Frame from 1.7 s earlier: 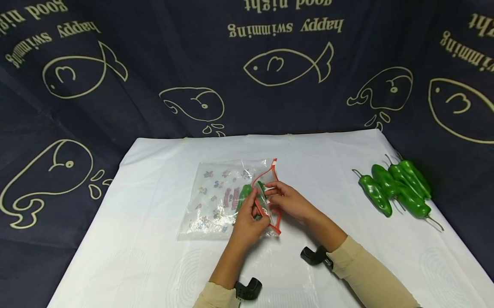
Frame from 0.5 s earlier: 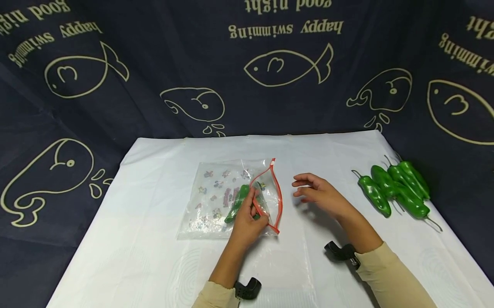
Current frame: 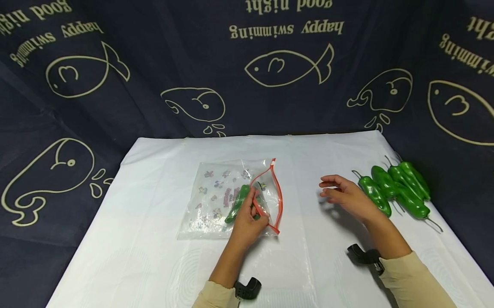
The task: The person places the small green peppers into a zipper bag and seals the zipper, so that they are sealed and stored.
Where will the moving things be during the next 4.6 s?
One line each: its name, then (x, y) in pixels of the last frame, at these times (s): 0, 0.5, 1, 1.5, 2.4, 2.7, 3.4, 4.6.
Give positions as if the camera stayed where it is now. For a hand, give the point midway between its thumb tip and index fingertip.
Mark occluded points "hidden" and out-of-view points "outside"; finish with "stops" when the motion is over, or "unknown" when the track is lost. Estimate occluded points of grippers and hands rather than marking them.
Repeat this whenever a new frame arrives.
green pepper: (375, 194) (375, 194) (374, 195) (375, 196) (372, 196) (371, 194) (345, 188) (286, 189)
right hand: (324, 186) (354, 182) (369, 181) (374, 182) (373, 187) (372, 184) (349, 177) (291, 181)

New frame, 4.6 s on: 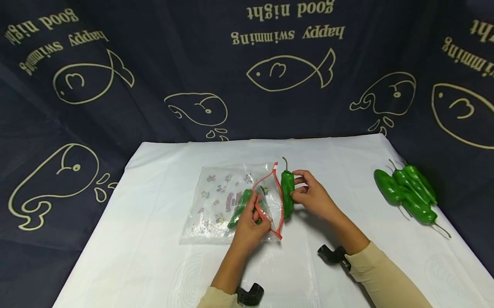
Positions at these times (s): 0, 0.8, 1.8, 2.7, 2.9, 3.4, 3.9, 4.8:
green pepper: (288, 193) (277, 205) (273, 209) (268, 207) (268, 208) (264, 206) (254, 203) (252, 202)
right hand: (293, 185) (281, 197) (278, 201) (276, 200) (276, 200) (273, 198) (270, 197) (285, 192)

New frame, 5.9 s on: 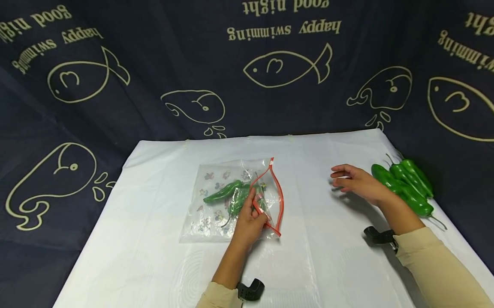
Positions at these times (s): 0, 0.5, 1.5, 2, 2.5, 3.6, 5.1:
green pepper: (384, 178) (384, 178) (385, 181) (383, 182) (375, 179) (352, 173) (298, 170)
right hand: (335, 175) (372, 159) (385, 171) (381, 172) (372, 170) (351, 163) (303, 161)

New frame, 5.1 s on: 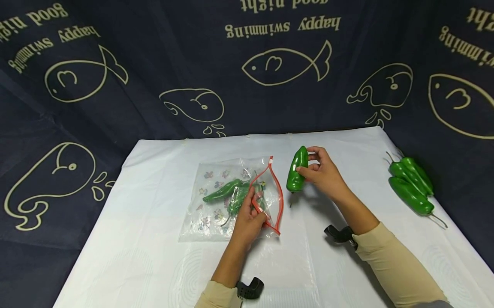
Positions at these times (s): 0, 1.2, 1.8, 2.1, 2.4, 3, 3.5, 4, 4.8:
green pepper: (297, 169) (272, 190) (271, 192) (270, 194) (270, 197) (270, 197) (265, 198) (261, 197) (256, 198)
right hand: (303, 160) (273, 181) (271, 184) (271, 186) (273, 188) (274, 190) (272, 194) (267, 194) (273, 190)

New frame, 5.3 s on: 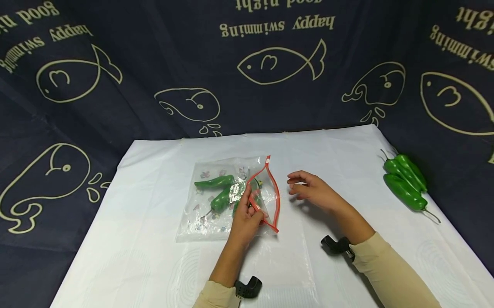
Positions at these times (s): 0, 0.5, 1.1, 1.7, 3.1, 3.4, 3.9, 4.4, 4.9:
green pepper: (405, 192) (405, 192) (405, 192) (399, 186) (398, 191) (396, 191) (375, 186) (358, 184) (340, 181)
right hand: (290, 183) (321, 174) (354, 178) (387, 178) (397, 188) (395, 184) (375, 177) (362, 176) (345, 172)

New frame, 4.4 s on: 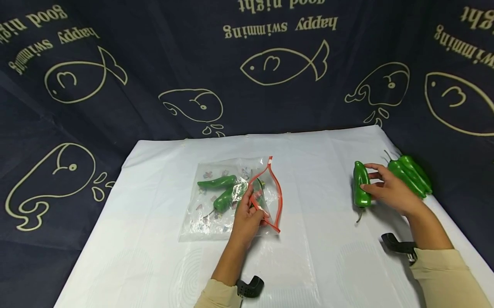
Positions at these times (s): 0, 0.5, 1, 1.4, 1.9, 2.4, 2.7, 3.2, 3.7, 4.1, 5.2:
green pepper: (361, 185) (343, 182) (323, 173) (303, 174) (283, 176) (272, 186) (270, 190) (270, 193) (271, 194) (268, 196) (264, 195)
right hand: (365, 176) (348, 173) (330, 165) (310, 166) (289, 168) (275, 178) (273, 184) (276, 185) (273, 187) (271, 190) (269, 191)

